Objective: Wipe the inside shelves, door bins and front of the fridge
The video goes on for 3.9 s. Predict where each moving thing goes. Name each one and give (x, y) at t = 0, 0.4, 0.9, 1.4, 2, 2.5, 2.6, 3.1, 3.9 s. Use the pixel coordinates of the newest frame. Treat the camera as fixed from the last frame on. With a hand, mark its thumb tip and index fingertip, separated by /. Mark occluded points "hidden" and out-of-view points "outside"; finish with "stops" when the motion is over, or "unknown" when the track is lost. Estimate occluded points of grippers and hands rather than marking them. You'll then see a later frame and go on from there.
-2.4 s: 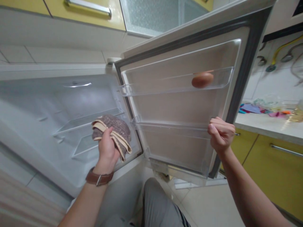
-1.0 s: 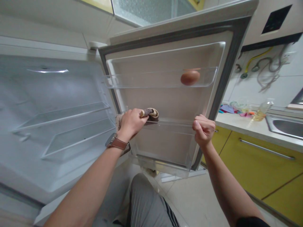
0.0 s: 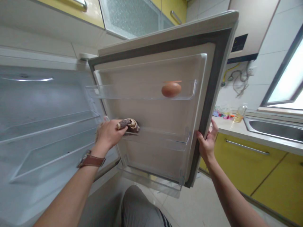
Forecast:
brown and beige cleaning cloth: (127, 126) (162, 127) (155, 126) (141, 126) (168, 128) (134, 123) (135, 123) (141, 121) (142, 124)
white fridge door with clear bins: (154, 113) (151, 113) (151, 111) (150, 110) stops
left hand: (126, 126)/(127, 127) (162, 129)/(158, 133) (153, 127)/(152, 128) (141, 127)/(138, 128) (169, 131)/(164, 130) (135, 124)/(131, 125) (136, 124)/(132, 125) (141, 122)/(138, 124) (144, 125)/(141, 125)
right hand: (196, 132)/(210, 120) (197, 131)/(210, 121) (197, 131)/(209, 120) (197, 133)/(210, 122) (197, 131)/(209, 120) (197, 130)/(208, 120) (197, 129)/(207, 119) (196, 122)/(202, 113) (197, 123)/(203, 115)

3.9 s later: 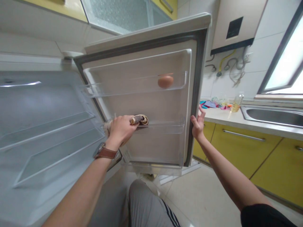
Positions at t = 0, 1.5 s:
brown and beige cleaning cloth: (136, 121) (129, 120)
left hand: (138, 122)/(136, 122) (129, 121)/(126, 123)

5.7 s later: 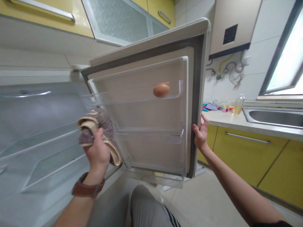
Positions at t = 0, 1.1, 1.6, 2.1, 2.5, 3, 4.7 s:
brown and beige cleaning cloth: (99, 129) (135, 125) (131, 127) (172, 129) (168, 125) (130, 123) (128, 126)
white fridge door with clear bins: (144, 113) (149, 112) (147, 114) (150, 114) (154, 112) (150, 112) (143, 115)
left hand: (100, 129)/(100, 124) (134, 125)/(130, 126) (131, 126)/(127, 128) (173, 130)/(168, 132) (169, 125)/(162, 127) (130, 122)/(126, 125) (132, 124)/(130, 125)

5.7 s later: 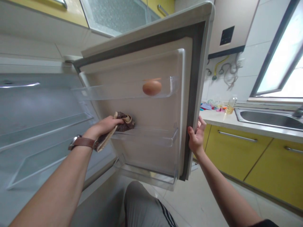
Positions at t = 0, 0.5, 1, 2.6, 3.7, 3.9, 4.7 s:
brown and beige cleaning cloth: (120, 124) (126, 122) (125, 122) hidden (141, 121) (125, 122) (143, 117)
right hand: (189, 127)/(198, 116) (188, 120)/(194, 110) (188, 121)/(195, 111) (190, 124)/(197, 113) (190, 121)/(195, 111) (190, 120)/(194, 111) (188, 115)/(190, 108)

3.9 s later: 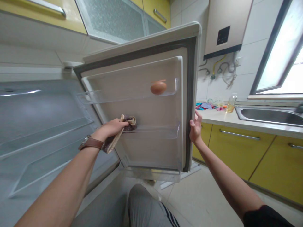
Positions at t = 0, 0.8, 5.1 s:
brown and beige cleaning cloth: (126, 125) (143, 120) (175, 122)
left hand: (129, 123)/(125, 126) (147, 121)/(142, 122) (186, 133)/(187, 129)

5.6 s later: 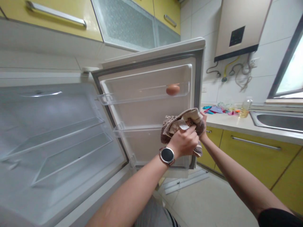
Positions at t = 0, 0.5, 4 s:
brown and beige cleaning cloth: (182, 125) (126, 148) (132, 133)
white fridge door with clear bins: hidden (147, 115) (160, 113)
left hand: (196, 140)/(194, 140) (135, 153)/(131, 153) (133, 127)/(134, 126)

